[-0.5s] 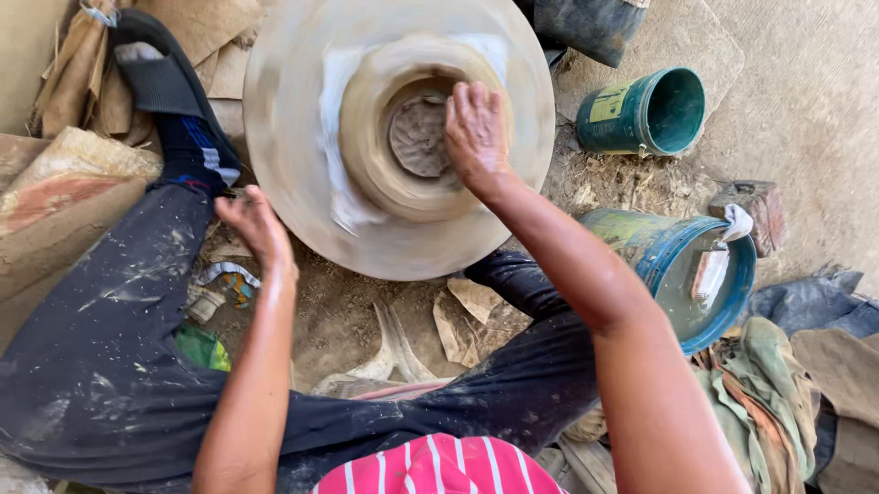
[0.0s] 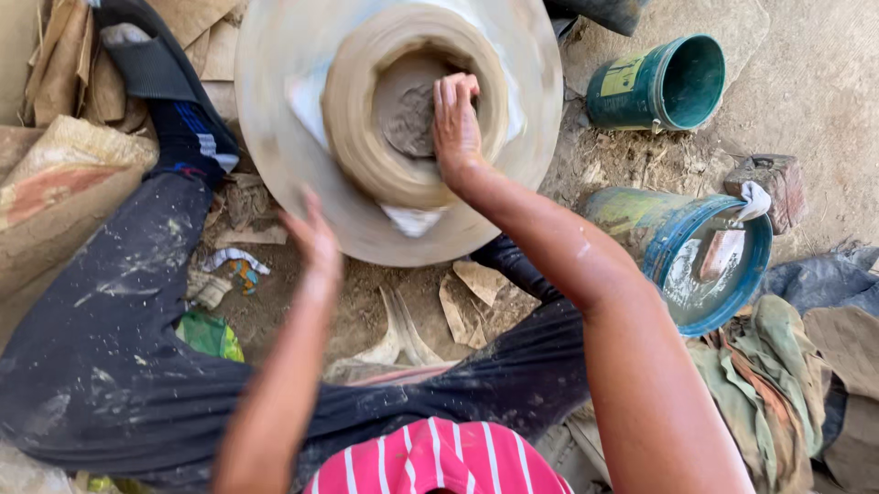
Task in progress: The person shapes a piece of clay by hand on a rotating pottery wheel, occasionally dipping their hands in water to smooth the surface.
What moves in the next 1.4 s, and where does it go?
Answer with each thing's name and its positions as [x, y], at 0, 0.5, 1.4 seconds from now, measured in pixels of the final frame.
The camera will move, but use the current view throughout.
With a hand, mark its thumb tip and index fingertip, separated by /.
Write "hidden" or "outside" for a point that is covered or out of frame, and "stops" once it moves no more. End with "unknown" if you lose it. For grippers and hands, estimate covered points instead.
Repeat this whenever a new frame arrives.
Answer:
round pottery wheel: [398, 104] [399, 115] [406, 123]
ring-shaped clay pot: [415, 106] [427, 114] [429, 121]
left hand: [305, 222]/[297, 212] [365, 243]/[337, 239] [440, 320]/[430, 302]
right hand: [453, 127]/[463, 96] [459, 123]/[475, 99] [445, 131]/[460, 118]

